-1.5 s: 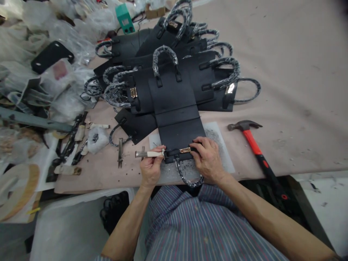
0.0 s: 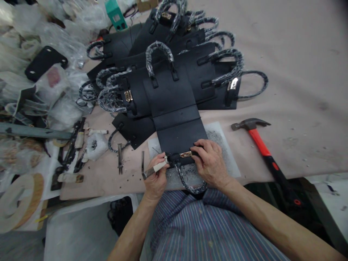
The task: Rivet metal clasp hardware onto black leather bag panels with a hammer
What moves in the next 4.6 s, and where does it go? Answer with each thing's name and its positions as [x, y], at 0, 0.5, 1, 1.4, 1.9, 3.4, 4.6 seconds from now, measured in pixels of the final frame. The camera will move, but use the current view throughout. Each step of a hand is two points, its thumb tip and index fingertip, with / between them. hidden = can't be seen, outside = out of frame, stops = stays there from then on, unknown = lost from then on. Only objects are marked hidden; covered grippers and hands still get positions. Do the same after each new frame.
red and black claw hammer: [265, 152] [265, 152] [265, 152] [265, 152] [265, 152] [243, 166] [268, 153]
pronged steel punch wrapped in white tape: [156, 168] [157, 168] [160, 163] [159, 163] [163, 159] [166, 156] [156, 157]
right hand: [194, 155]/[191, 150] [194, 155]/[191, 150] [194, 155]/[191, 150] [194, 155]/[191, 151] [194, 156]/[190, 149] [209, 216]/[216, 204] [209, 156]/[204, 146]

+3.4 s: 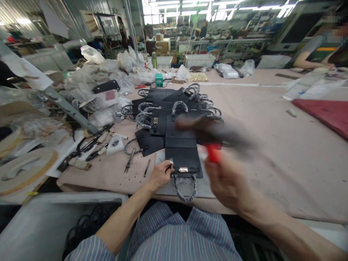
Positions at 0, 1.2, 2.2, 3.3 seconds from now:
red and black claw hammer: [214, 154] [241, 184] stops
pronged steel punch wrapped in white tape: [171, 163] [164, 162] [181, 161] [182, 161]
left hand: [171, 169]/[174, 168] [170, 166]/[170, 165] [189, 165]/[188, 163] [189, 166]/[190, 165]
right hand: [200, 168]/[202, 174] [200, 173]/[198, 166] [196, 177]/[197, 171] [198, 177]/[198, 170]

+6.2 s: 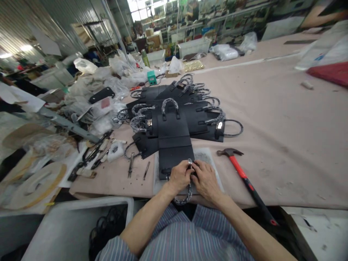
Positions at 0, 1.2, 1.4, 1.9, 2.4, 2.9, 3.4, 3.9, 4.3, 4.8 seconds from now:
pronged steel punch wrapped in white tape: [190, 164] [142, 163] [142, 163] [142, 163] [142, 163] [142, 163] [143, 160] [142, 153] [164, 165] [140, 153]
dark steel two-prong punch: [131, 165] [132, 161] [132, 158] [151, 162] stops
left hand: [192, 170]/[194, 169] [134, 167]/[130, 170] [134, 164]/[133, 169] [163, 169]/[164, 170] [169, 172]/[173, 172] [164, 175]/[169, 177] [141, 166]/[138, 167] [150, 162]/[147, 163] [170, 168]/[169, 164] [142, 160]/[141, 161]
right hand: [195, 173]/[192, 163] [193, 174]/[191, 164] [194, 173]/[190, 164] [188, 172]/[187, 173] [186, 172]/[185, 172] [193, 175]/[191, 179] [195, 177]/[189, 168] stops

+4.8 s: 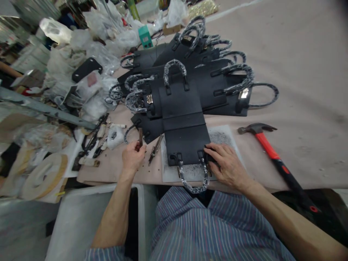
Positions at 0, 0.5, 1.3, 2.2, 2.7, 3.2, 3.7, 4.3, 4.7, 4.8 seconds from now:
red and black claw hammer: [273, 156] [273, 156] [273, 156] [273, 156] [273, 156] [273, 156] [273, 162] [225, 152] [269, 126] hidden
pronged steel punch wrapped in white tape: [141, 138] [137, 148] stops
dark steel two-prong punch: [157, 147] [157, 143] [170, 152] [174, 153] [180, 151] [185, 152] [184, 148] stops
left hand: [145, 147]/[143, 148] [157, 151]/[154, 152] [181, 153]/[180, 151] [184, 155]/[182, 153] [187, 154]/[186, 153] [189, 155]/[189, 154] stops
right hand: [210, 162]/[203, 152] [210, 162]/[203, 152] [210, 161]/[204, 151] [210, 161]/[203, 151] [211, 161]/[204, 150] [223, 157]/[216, 148] [261, 165]/[266, 164] [234, 162]/[244, 170] [268, 163]/[266, 170] [316, 156]/[282, 159]

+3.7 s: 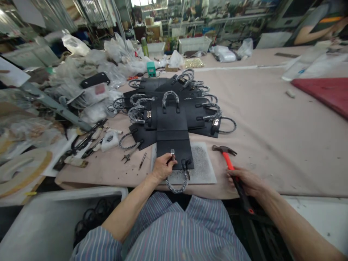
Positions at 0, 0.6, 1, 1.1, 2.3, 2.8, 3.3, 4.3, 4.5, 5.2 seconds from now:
red and black claw hammer: [232, 171] [199, 153] [217, 137] [259, 119] [229, 170] stops
dark steel two-prong punch: [172, 154] [172, 155] [174, 155] [173, 155] [171, 168] [165, 158] [170, 169] [166, 157] [168, 157] [174, 158]
right hand: [225, 174]/[228, 173] [202, 157]/[207, 163] [213, 152]/[215, 159] [225, 145]/[220, 152] [188, 164]/[185, 158] [188, 164]/[186, 158] [188, 164]/[186, 158] [188, 164]/[186, 158] [188, 164]/[186, 157] [193, 163]/[190, 157]

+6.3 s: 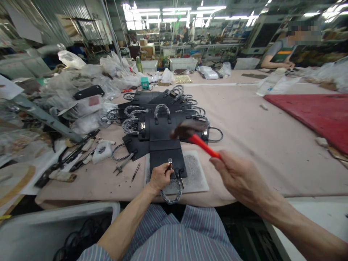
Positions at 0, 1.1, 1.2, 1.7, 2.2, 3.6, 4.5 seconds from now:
red and black claw hammer: [211, 152] [219, 172] stops
dark steel two-prong punch: [170, 163] [171, 164] [171, 165] [138, 153] [132, 165] stops
thin steel hole punch: [135, 173] [135, 173] [135, 173] [137, 171] [138, 169] [162, 166] [167, 169]
left hand: [171, 169]/[172, 169] [174, 172]/[174, 167] [173, 171]/[173, 168] [144, 153]/[144, 156] [137, 171]/[134, 172] [165, 166]/[166, 166] [168, 168]/[170, 169]
right hand: [212, 161]/[217, 169] [194, 170]/[193, 163] [182, 174]/[179, 167] [180, 175]/[175, 169] [179, 175]/[175, 169] [180, 174]/[176, 167] [217, 177]/[220, 171]

